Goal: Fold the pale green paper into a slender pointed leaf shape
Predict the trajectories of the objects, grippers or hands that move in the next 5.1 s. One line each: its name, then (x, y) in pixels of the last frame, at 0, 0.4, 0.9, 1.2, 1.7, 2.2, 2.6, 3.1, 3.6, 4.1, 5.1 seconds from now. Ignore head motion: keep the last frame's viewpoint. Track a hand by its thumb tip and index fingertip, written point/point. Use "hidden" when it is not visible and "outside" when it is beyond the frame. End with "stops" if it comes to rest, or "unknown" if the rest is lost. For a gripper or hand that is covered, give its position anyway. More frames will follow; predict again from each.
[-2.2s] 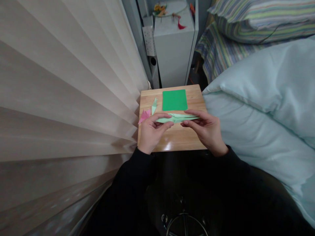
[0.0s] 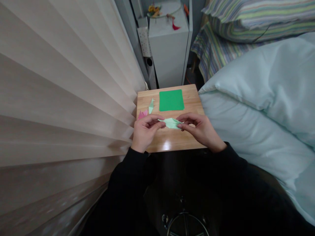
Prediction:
pale green folded paper: (171, 123) (170, 121) (174, 129) (173, 132) (173, 136) (175, 124) (175, 130) (176, 135) stops
left hand: (165, 122)/(163, 119) (162, 117)/(161, 114) (174, 125)/(169, 125) (173, 125)/(171, 125) (174, 125)/(173, 131) (177, 128)/(172, 126) (181, 133)/(179, 133) (180, 133)/(180, 133) (178, 134)/(176, 132) (176, 132)/(175, 132) (179, 133)/(176, 133)
right hand: (176, 126)/(176, 122) (176, 126)/(179, 125) (173, 126)/(176, 127) (173, 127)/(176, 128) (173, 126)/(177, 127) (181, 118)/(184, 119) (175, 129)/(176, 130) (178, 130)/(178, 131) (177, 128)/(179, 134) (179, 132)/(177, 133) (177, 128)/(178, 133)

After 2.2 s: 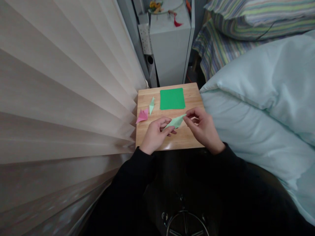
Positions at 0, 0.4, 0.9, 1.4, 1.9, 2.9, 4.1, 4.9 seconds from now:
pale green folded paper: (176, 123) (176, 129) (177, 133) (179, 135) (178, 134) (179, 134) (175, 129) (178, 134)
left hand: (178, 127)/(173, 125) (182, 131)/(180, 131) (182, 132)/(181, 132) (179, 133)/(177, 131) (177, 131)/(176, 130) (180, 132)/(177, 132) (173, 132)/(175, 132) (177, 134)/(178, 137)
right hand: (182, 117)/(185, 118) (176, 128)/(177, 129) (179, 129)/(179, 130) (178, 127)/(180, 132) (180, 131)/(178, 132) (178, 127)/(179, 132) (177, 127)/(176, 119) (180, 131)/(178, 134)

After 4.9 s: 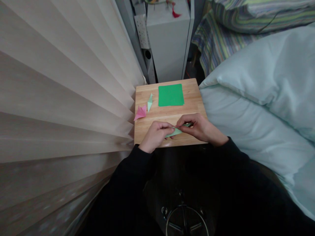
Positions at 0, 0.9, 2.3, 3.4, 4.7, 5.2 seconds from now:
pale green folded paper: (177, 131) (176, 132) (176, 130) (176, 124) (177, 121) (176, 129)
left hand: (176, 131)/(177, 133) (181, 127)/(180, 130) (178, 123)/(178, 127) (179, 120)/(181, 125) (178, 121)/(178, 126) (176, 122)/(173, 123)
right hand: (178, 128)/(177, 130) (178, 124)/(181, 116) (174, 120)/(178, 122) (175, 117)/(180, 119) (179, 112)/(180, 118) (175, 117)/(179, 119)

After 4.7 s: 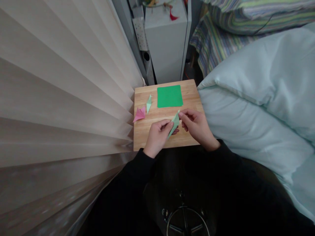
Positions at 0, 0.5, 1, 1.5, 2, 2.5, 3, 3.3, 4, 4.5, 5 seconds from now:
pale green folded paper: (175, 123) (175, 130) (174, 130) (175, 133) (173, 120) (174, 121) (174, 122) (174, 123) (174, 124) (177, 133) (175, 136)
left hand: (177, 122)/(177, 127) (175, 123)/(172, 124) (173, 122)/(172, 123) (175, 122)/(172, 124) (170, 118)/(166, 119) (172, 121)/(170, 122) (172, 120)/(169, 120) (172, 121)/(169, 121) (170, 119)/(168, 121) (173, 123)/(170, 123) (171, 123)/(170, 125)
right hand: (178, 113)/(179, 119) (174, 119)/(177, 121) (172, 123)/(175, 124) (172, 123)/(176, 124) (170, 124)/(175, 123) (170, 124)/(172, 127) (170, 124)/(172, 129) (171, 125)/(172, 129) (170, 126)/(172, 130) (168, 125)/(172, 130) (170, 130)/(170, 132)

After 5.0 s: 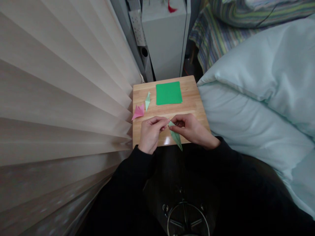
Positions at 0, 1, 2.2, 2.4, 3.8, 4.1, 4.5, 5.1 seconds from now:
pale green folded paper: (175, 134) (174, 121) (172, 129) (170, 130) (172, 125) (172, 125) (174, 124) (170, 118)
left hand: (171, 120)/(169, 122) (175, 122)/(171, 121) (173, 127)/(173, 126) (171, 125)/(171, 125) (172, 123)/(171, 122) (174, 122)/(172, 123) (173, 122)/(173, 122) (171, 119)/(167, 120)
right hand: (169, 128)/(169, 130) (172, 123)/(175, 113) (172, 124)/(173, 128) (173, 125)/(171, 128) (171, 118)/(175, 120) (171, 117)/(174, 120) (174, 112)/(180, 122) (170, 118)/(175, 120)

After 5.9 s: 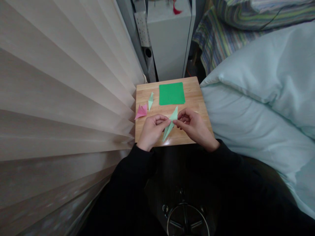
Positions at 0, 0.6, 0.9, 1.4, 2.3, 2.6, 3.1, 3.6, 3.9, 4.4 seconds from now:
pale green folded paper: (172, 122) (173, 125) (172, 126) (175, 130) (174, 120) (171, 120) (170, 114) (172, 112) (172, 112) (170, 113)
left hand: (174, 120)/(170, 123) (174, 121)/(172, 123) (175, 121)/(172, 122) (178, 126)/(175, 127) (173, 116)/(171, 118) (171, 118)/(170, 116) (150, 103)/(161, 106) (175, 118)/(170, 114) (174, 118)/(171, 115) (173, 116)/(171, 119)
right hand: (171, 121)/(178, 121) (171, 121)/(178, 123) (171, 121)/(178, 123) (177, 114)/(183, 124) (175, 119)/(178, 119) (174, 121)/(177, 118) (179, 117)/(181, 117) (174, 119)/(177, 113) (175, 120)/(177, 119) (173, 121)/(179, 123)

